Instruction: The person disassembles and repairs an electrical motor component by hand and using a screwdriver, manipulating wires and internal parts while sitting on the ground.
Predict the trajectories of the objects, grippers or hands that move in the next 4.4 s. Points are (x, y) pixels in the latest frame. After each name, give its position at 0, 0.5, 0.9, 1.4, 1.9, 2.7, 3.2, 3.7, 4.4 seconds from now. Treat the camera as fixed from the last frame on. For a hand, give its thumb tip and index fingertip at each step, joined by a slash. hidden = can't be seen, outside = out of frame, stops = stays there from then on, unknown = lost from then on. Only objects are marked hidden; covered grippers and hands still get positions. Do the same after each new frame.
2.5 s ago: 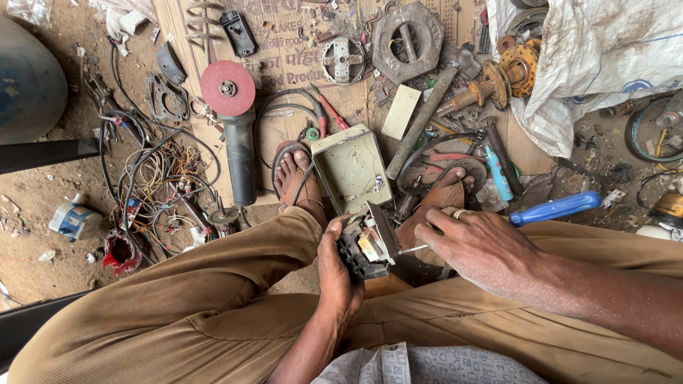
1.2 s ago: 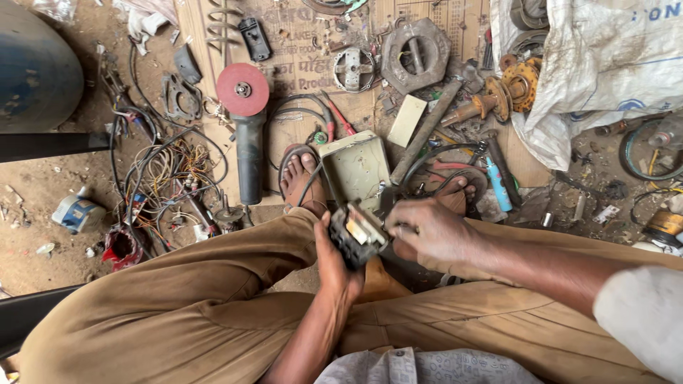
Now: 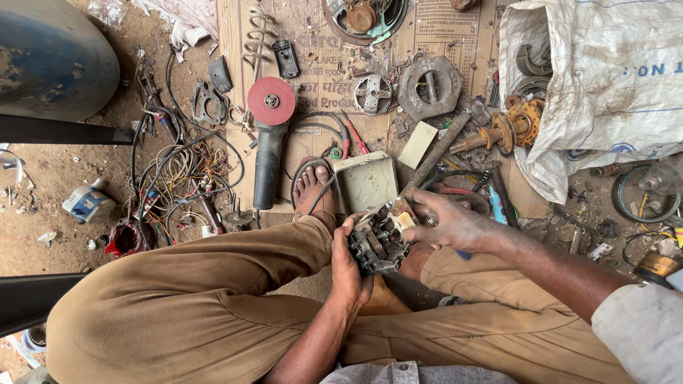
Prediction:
black contactor housing: (376, 244) (370, 250) (375, 261) (382, 251) (375, 228) (381, 234) (380, 242) (383, 250) (388, 244)
cream coil with white wire: (402, 221) (438, 201) (496, 196) (520, 200) (522, 183) (452, 191) (447, 183) stops
blue and yellow screwdriver: (461, 253) (503, 248) (540, 243) (551, 241) (558, 227) (518, 190) (512, 184) hidden hidden
left hand: (346, 222)/(369, 216) (335, 223)/(380, 207) (338, 226)/(386, 204) (350, 222)/(387, 215) (348, 209)/(356, 212) (351, 211)/(359, 215) (343, 225)/(378, 210) (348, 226)/(385, 212) (374, 226)/(382, 207)
right hand: (403, 230)/(397, 206) (449, 198)/(443, 169) (502, 198)/(494, 175) (526, 203)/(527, 176) (524, 191)/(534, 154) (447, 203)/(453, 181) (425, 202)/(431, 192) (392, 250)/(392, 212) (408, 232)/(403, 198)

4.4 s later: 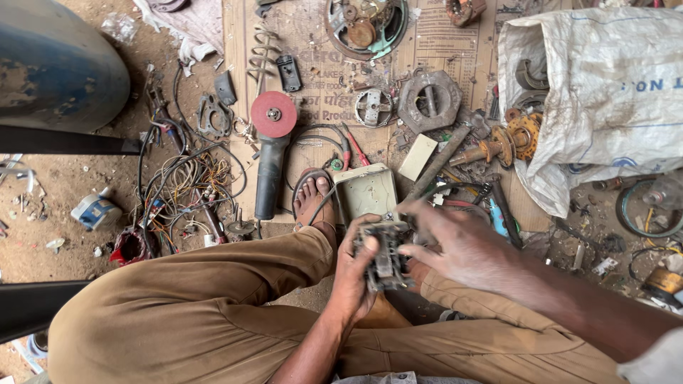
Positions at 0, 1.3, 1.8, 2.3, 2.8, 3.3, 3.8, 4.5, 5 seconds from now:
black contactor housing: (384, 256) (388, 237) (340, 234) (338, 245) (353, 242) (354, 243) (360, 239) (366, 204) (370, 204)
blue and yellow screwdriver: hidden (413, 206) (418, 217) (420, 206) (446, 213) (440, 216) (440, 215) (436, 216) (438, 230)
small contact bar with brass tabs: hidden hidden (398, 214) (399, 201) (428, 213) (419, 216) (414, 209) (405, 208) (400, 220)
left hand: (370, 237)/(380, 219) (414, 253)/(366, 201) (323, 233)/(319, 202) (298, 244)/(321, 227) (335, 234)/(335, 215) (338, 237)/(338, 217) (359, 233)/(338, 213) (378, 195)/(374, 185) (403, 231)/(400, 216)
right hand: (404, 244)/(401, 211) (399, 222)/(378, 216) (414, 198)/(398, 196) (407, 198)/(388, 184) (441, 205)/(415, 195) (431, 213)/(393, 195) (425, 211)/(396, 186) (415, 209)/(401, 196) (414, 219)/(394, 204)

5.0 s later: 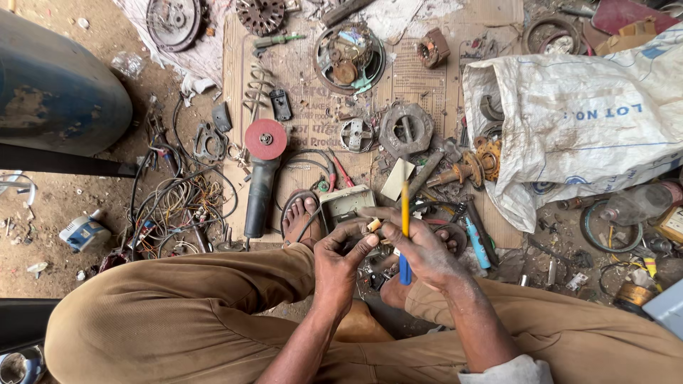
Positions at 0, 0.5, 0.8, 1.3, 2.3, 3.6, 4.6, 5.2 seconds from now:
blue and yellow screwdriver: (406, 237) (404, 230) (399, 230) (395, 229) (396, 221) (375, 163) stops
small contact bar with brass tabs: (371, 229) (364, 240) (365, 237) (361, 232) (346, 227) (349, 235) (364, 251) (356, 243)
red-handled pliers: (430, 218) (430, 218) (430, 218) (430, 218) (430, 218) (430, 218) hidden (434, 262)
left hand: (373, 238)/(372, 226) (354, 234)/(359, 232) (351, 233)/(354, 231) (341, 229)/(350, 219) (325, 227)/(334, 216) (343, 233)/(342, 229) (350, 240)/(365, 227) (343, 231)/(356, 223)
right hand: (384, 228)/(366, 216) (383, 230)/(375, 225) (373, 241)/(374, 228) (366, 240)/(370, 223) (378, 224)/(381, 218) (441, 182)/(438, 180) (444, 232)/(450, 223) (467, 315)/(442, 284)

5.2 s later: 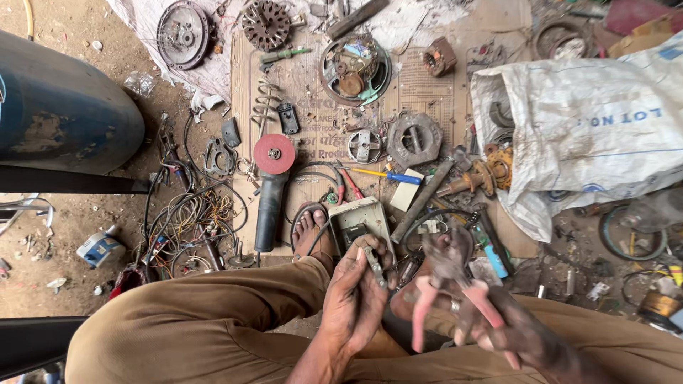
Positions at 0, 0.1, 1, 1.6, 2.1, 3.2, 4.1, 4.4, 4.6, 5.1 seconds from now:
small contact bar with brass tabs: (375, 265) (373, 267) (371, 278) (383, 293) hidden (389, 292) (381, 282) (371, 275) (373, 279) (384, 292)
red-handled pliers: (454, 283) (455, 285) (430, 305) (437, 311) (438, 317) (443, 304) (442, 300) (440, 306) (432, 307) (439, 317)
left hand: (361, 253)/(374, 244) (361, 252)/(376, 243) (368, 249)/(388, 263) (385, 270)/(394, 286) (376, 261)/(375, 257) (389, 272)/(398, 276) (376, 258)/(393, 264) (361, 254)/(378, 249) (366, 254)/(381, 258) (383, 264)/(399, 280)
right hand: (488, 339)/(461, 304) (480, 348)/(449, 294) (451, 326)/(432, 300) (456, 326)/(449, 316) (452, 344)/(438, 324) (467, 324)/(458, 308) (449, 328)/(444, 299) (452, 331)/(433, 304) (448, 329)/(431, 308) (466, 337)/(447, 319)

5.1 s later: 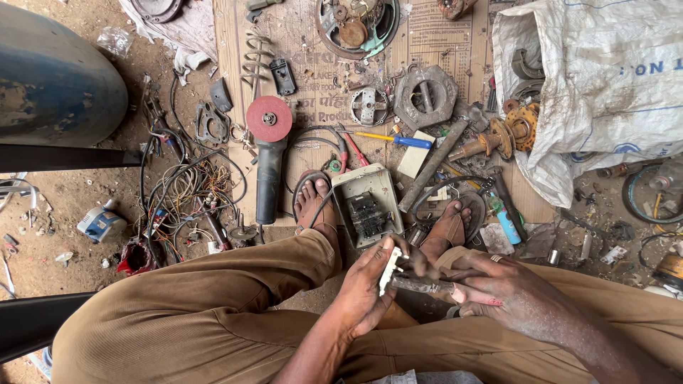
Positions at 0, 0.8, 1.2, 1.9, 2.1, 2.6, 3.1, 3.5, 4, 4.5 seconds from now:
small contact bar with brass tabs: (390, 270) (392, 278) (388, 266) (375, 264) (378, 268) (393, 280) (391, 271) (365, 255) (367, 257) (371, 255)
red-handled pliers: (448, 289) (448, 298) (443, 297) (440, 299) (437, 301) (442, 303) (450, 309) (437, 295) (430, 298) (434, 286)
left hand: (388, 241)/(406, 256) (395, 250)/(406, 267) (386, 241)/(403, 256) (365, 238)/(380, 244) (370, 233)/(387, 250) (392, 248)/(407, 267) (383, 246)/(392, 245) (344, 228)/(362, 235) (343, 242)/(358, 242) (350, 234)/(355, 234)
right hand: (476, 310)/(456, 292) (473, 313)/(447, 296) (457, 322)/(455, 308) (452, 331)/(438, 306) (452, 330)/(439, 303) (477, 316)/(468, 304) (462, 337)/(470, 323) (448, 330)/(438, 314) (440, 335)/(439, 326) (450, 308)/(438, 287)

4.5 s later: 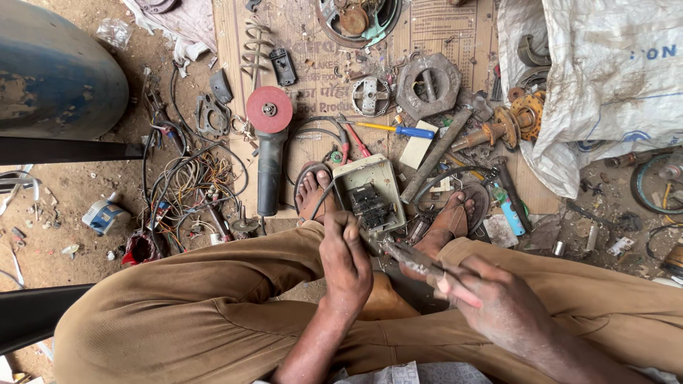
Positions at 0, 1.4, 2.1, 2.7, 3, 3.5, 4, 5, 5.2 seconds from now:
small contact bar with brass tabs: (370, 243) (392, 240) (389, 254) (386, 248) (387, 256) (401, 240) (272, 223) (328, 179) hidden
red-handled pliers: (435, 274) (459, 262) (460, 266) (459, 259) (460, 260) (467, 244) (515, 217) (469, 192) (480, 176)
left hand: (349, 222)/(354, 222) (394, 245)/(388, 227) (386, 227)/(398, 262) (374, 224)/(394, 250) (378, 227)/(396, 256) (386, 226)/(411, 227) (253, 247)/(267, 197) (341, 188)/(337, 165) (356, 196)/(351, 164)
right hand: (451, 297)/(440, 275) (465, 290)/(487, 280) (472, 283)/(472, 272) (465, 291)/(455, 267) (465, 290)/(455, 259) (476, 274)/(469, 252) (462, 217)/(456, 191) (467, 206)/(470, 190) (477, 199)/(478, 181)

